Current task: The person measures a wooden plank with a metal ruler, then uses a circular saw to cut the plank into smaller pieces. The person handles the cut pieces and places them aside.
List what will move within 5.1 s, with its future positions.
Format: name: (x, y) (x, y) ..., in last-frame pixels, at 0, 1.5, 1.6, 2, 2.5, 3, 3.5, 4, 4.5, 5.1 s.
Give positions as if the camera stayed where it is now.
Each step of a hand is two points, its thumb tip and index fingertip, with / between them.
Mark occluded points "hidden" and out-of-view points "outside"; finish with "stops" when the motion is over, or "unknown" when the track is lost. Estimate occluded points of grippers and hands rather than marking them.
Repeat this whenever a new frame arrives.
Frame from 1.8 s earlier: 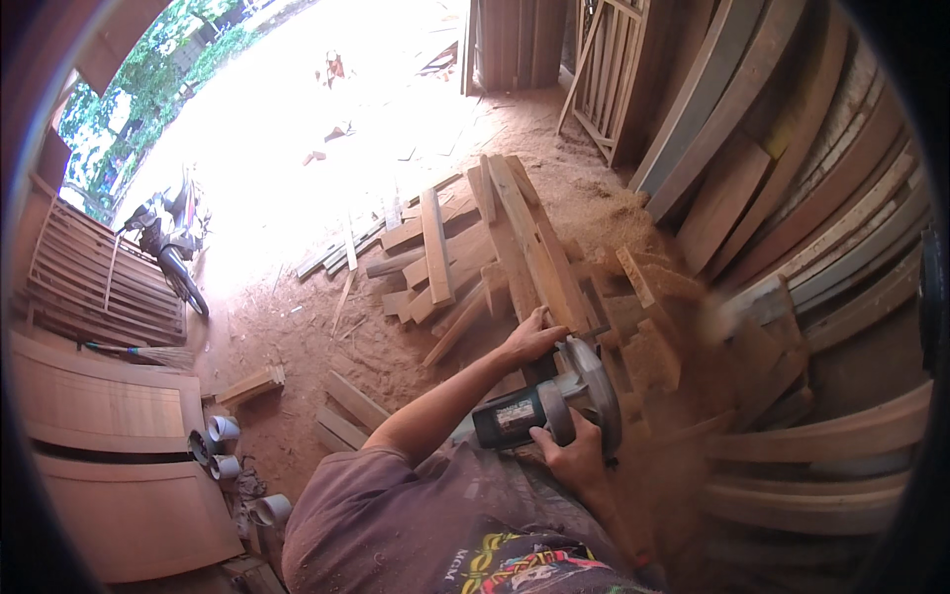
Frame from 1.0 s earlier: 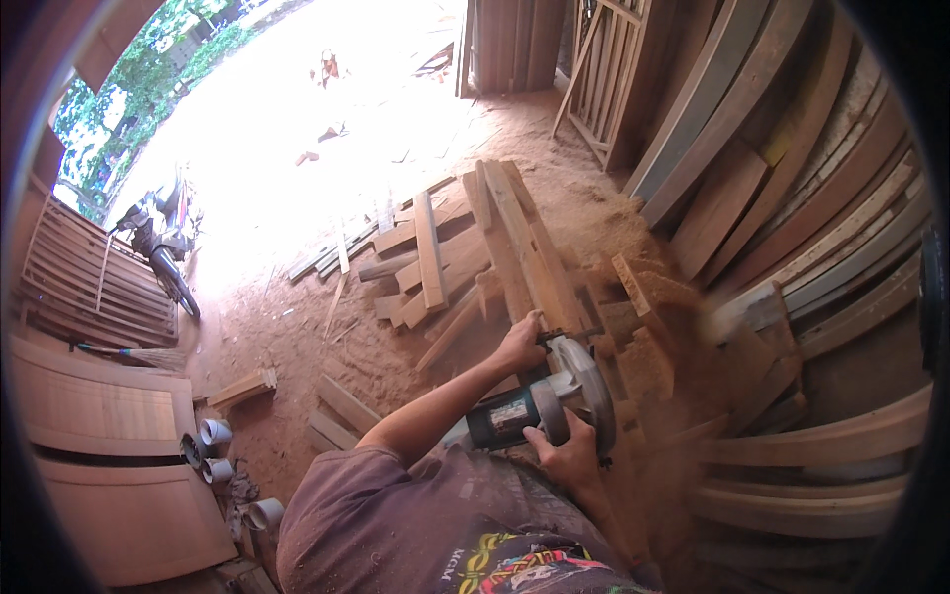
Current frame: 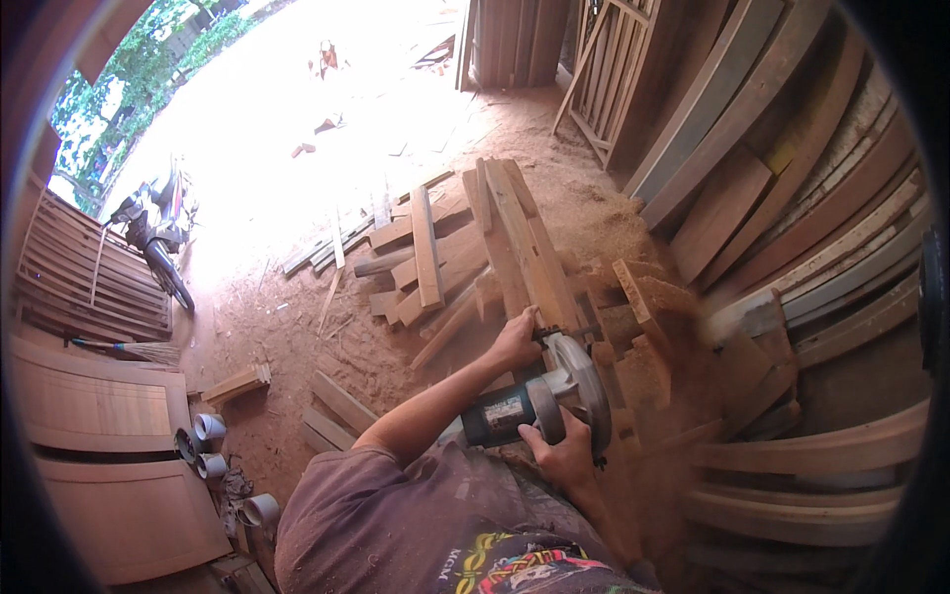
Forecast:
teal and silver circular saw: (543, 401) (540, 386) (540, 387) (540, 382) (538, 377) (535, 373) (533, 371) (531, 369) (529, 364) (527, 357)
left hand: (535, 344)/(534, 304) (530, 334)/(530, 293) (530, 334)/(530, 294) (530, 328)/(530, 292) (528, 324)/(527, 286) (526, 320)/(525, 283) (525, 318)/(525, 280) (527, 313)/(525, 277) (529, 309)/(523, 273) (524, 304)/(520, 269)
right hand: (525, 426)/(535, 421) (519, 407)/(529, 403) (519, 408)/(529, 404) (518, 404)/(528, 394) (514, 401)/(527, 390) (513, 397)/(524, 386) (511, 392)/(523, 383) (510, 388)/(520, 380) (508, 382)/(519, 376) (504, 373)/(517, 368)

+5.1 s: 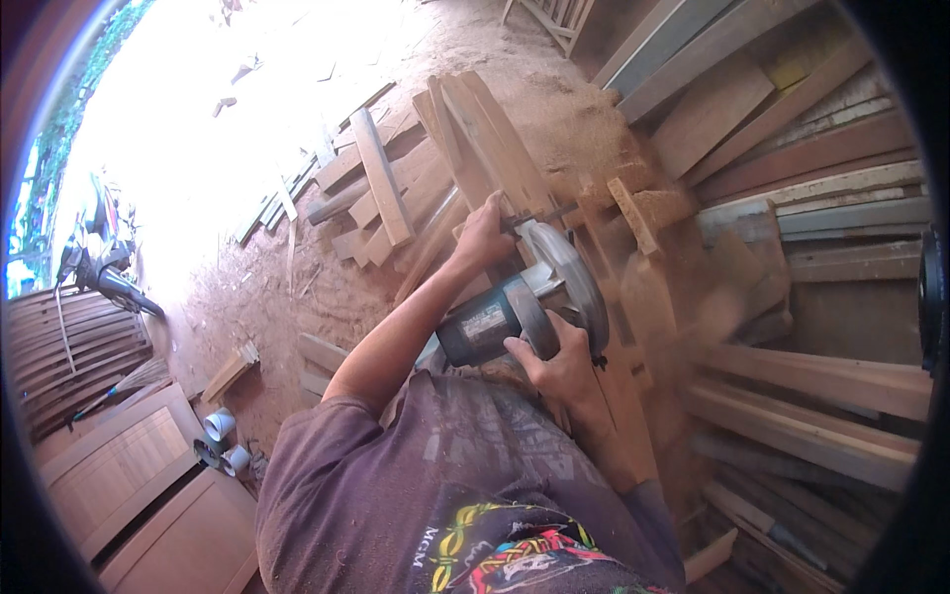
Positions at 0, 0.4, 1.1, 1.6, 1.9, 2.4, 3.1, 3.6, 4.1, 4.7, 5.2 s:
teal and silver circular saw: (528, 304) (525, 291) (525, 282) (521, 277) (521, 271) (523, 266) (519, 258) (504, 252) (503, 255) (501, 249) (498, 242)
left hand: (510, 235)/(498, 194) (504, 230)/(495, 188) (503, 222)/(495, 180) (500, 217)/(492, 175) (500, 213)/(493, 171) (503, 208)/(494, 168) (500, 203)/(491, 162) (489, 199)/(485, 160) (488, 199)/(486, 158) (485, 191)/(479, 151) (481, 184)/(473, 146)
right hand: (512, 340)/(524, 329) (506, 325)/(514, 312) (501, 316)/(517, 312) (501, 307)/(514, 304) (499, 303)/(513, 300) (503, 300)/(515, 295) (498, 293)/(509, 285) (486, 285)/(494, 272) (486, 284)/(496, 280) (480, 278)/(492, 267) (475, 271)/(487, 257)

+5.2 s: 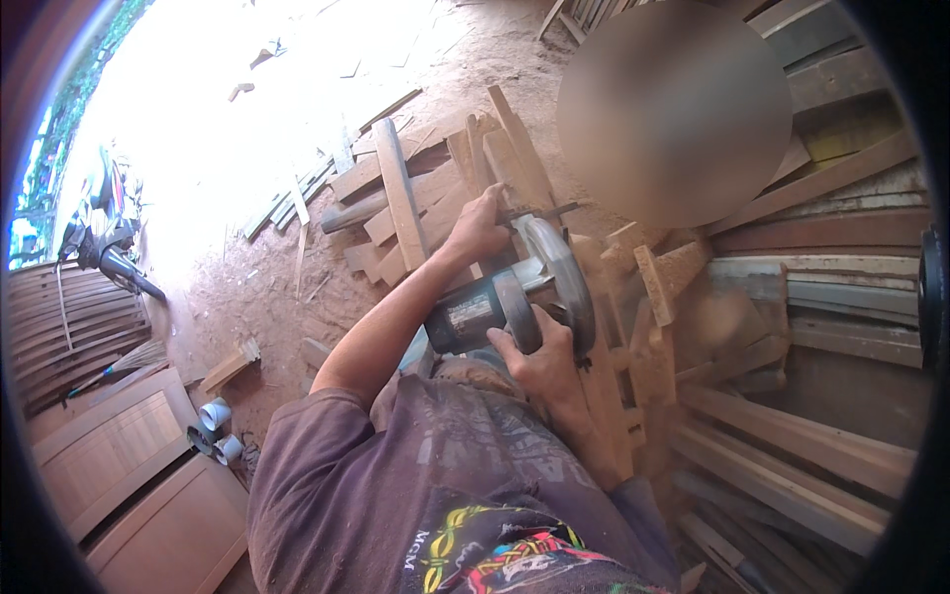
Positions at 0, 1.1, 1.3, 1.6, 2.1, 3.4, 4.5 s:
teal and silver circular saw: (515, 296) (514, 278) (513, 277) (512, 274) (509, 274) (502, 263) (494, 251)
left hand: (502, 227)/(497, 184) (499, 218)/(497, 176) (499, 217)/(497, 174) (499, 214)/(497, 174) (495, 211)/(493, 170) (488, 202)/(487, 155) (484, 194)/(494, 159)
right hand: (495, 333)/(507, 318) (491, 311)/(505, 310) (490, 309)/(505, 309) (489, 306)/(504, 305) (485, 306)/(499, 291) (477, 298)/(492, 284) (469, 281)/(484, 268)

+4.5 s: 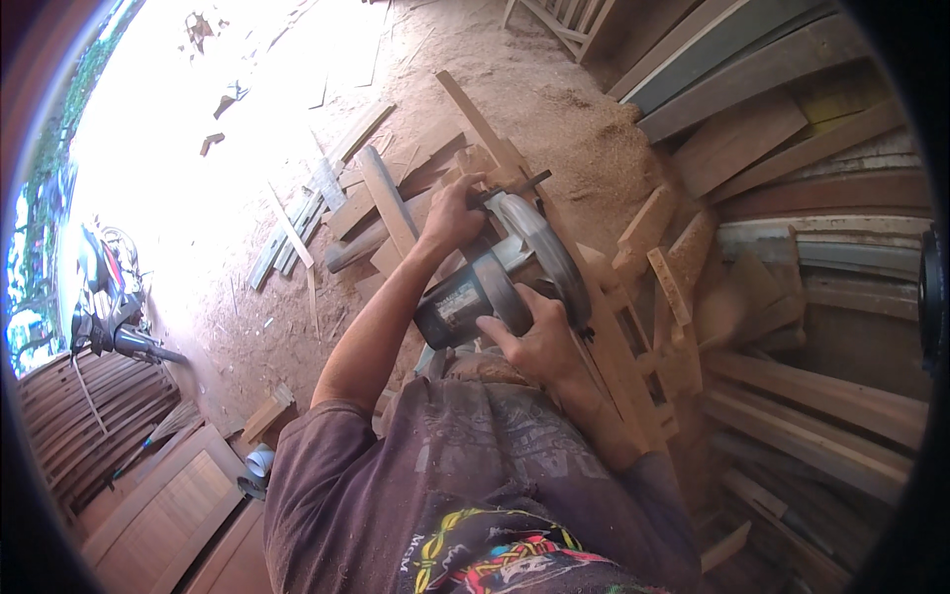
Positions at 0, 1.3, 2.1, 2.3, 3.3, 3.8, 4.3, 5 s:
teal and silver circular saw: (502, 275) (485, 249) (476, 251) (471, 252) (478, 261) (624, 401) (697, 474) (697, 504)
narrow wooden plank: (594, 370) (594, 370) (594, 370) (594, 370) (594, 370) (594, 370) (579, 402) (689, 420)
left hand: (480, 213)/(482, 174) (458, 194)/(472, 167) (453, 192)/(464, 171) (451, 192)/(461, 169) (445, 161)/(447, 100) (558, 268)/(555, 209) (525, 354)/(550, 331) (629, 392)/(626, 347)
right hand: (483, 319)/(495, 300) (466, 291)/(478, 269) (447, 291)/(465, 269) (444, 295)/(461, 274) (470, 333)/(478, 296) (614, 438)/(628, 422) (685, 495)/(696, 487) (685, 522)/(699, 514)

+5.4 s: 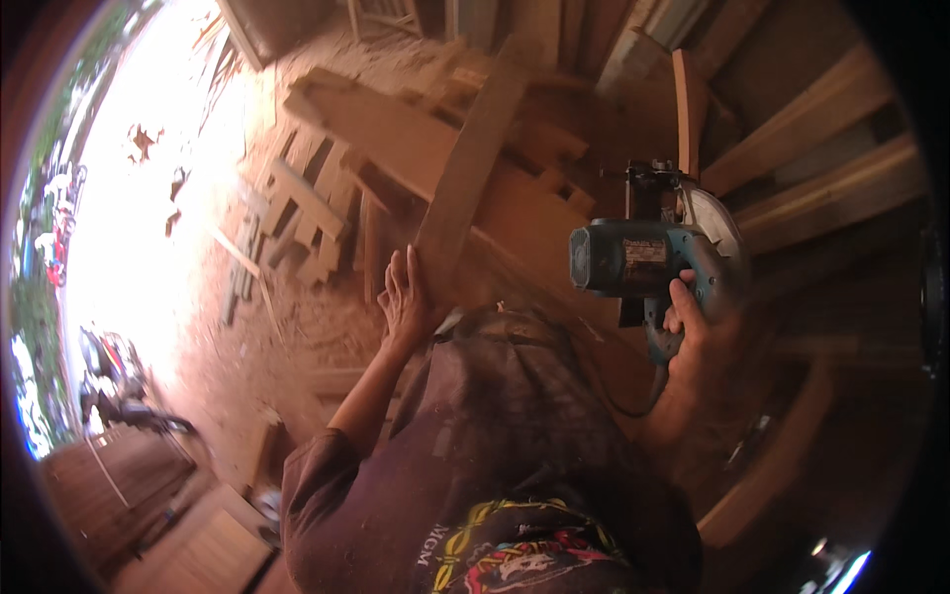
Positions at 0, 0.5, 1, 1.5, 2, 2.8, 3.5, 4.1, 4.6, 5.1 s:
teal and silver circular saw: (665, 252) (673, 285) (703, 276) (699, 263) (662, 285) (589, 270) (591, 305) (583, 300) (579, 298) (573, 295)
narrow wooden plank: (466, 181) (454, 202) (463, 197) (447, 158) (447, 148) (446, 158) stops
left hand: (449, 295)/(410, 241) (493, 265)/(475, 237) (525, 266)/(471, 236) (518, 190)/(456, 186) (504, 158)/(431, 168) (684, 326)/(682, 311) (584, 217)/(546, 195) (571, 205)/(503, 209) (566, 204)/(498, 209) (561, 201)/(495, 209)
right hand: (676, 286)/(690, 263) (701, 303)/(707, 292) (721, 289)/(724, 281) (714, 282)/(718, 274) (671, 315)/(675, 301) (602, 363)/(605, 340) (598, 358)/(599, 335) (592, 355)/(588, 329) (588, 353)/(583, 326) (582, 349)/(581, 326)

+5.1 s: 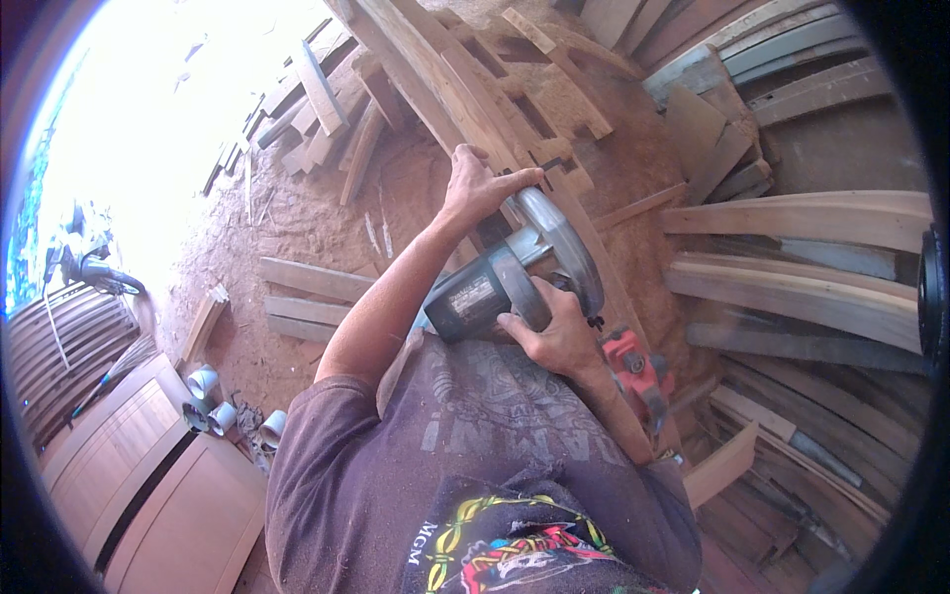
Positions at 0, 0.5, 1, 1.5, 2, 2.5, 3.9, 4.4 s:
teal and silver circular saw: (517, 264) (511, 258) (506, 251) (503, 248) (500, 243) (495, 240) (487, 226) (484, 221)
left hand: (539, 175)/(478, 159) (532, 169)/(474, 154) (528, 163)/(469, 150) (523, 159)/(463, 146) (521, 154)/(458, 144) (516, 150)/(455, 141) (507, 137)/(445, 129) (505, 134)/(446, 128)
right hand: (505, 315)/(512, 295) (500, 309)/(505, 283) (493, 304)/(500, 277) (490, 297)/(494, 271) (486, 292)/(490, 266) (481, 290)/(488, 265) (469, 274)/(474, 247) (468, 267)/(473, 237)

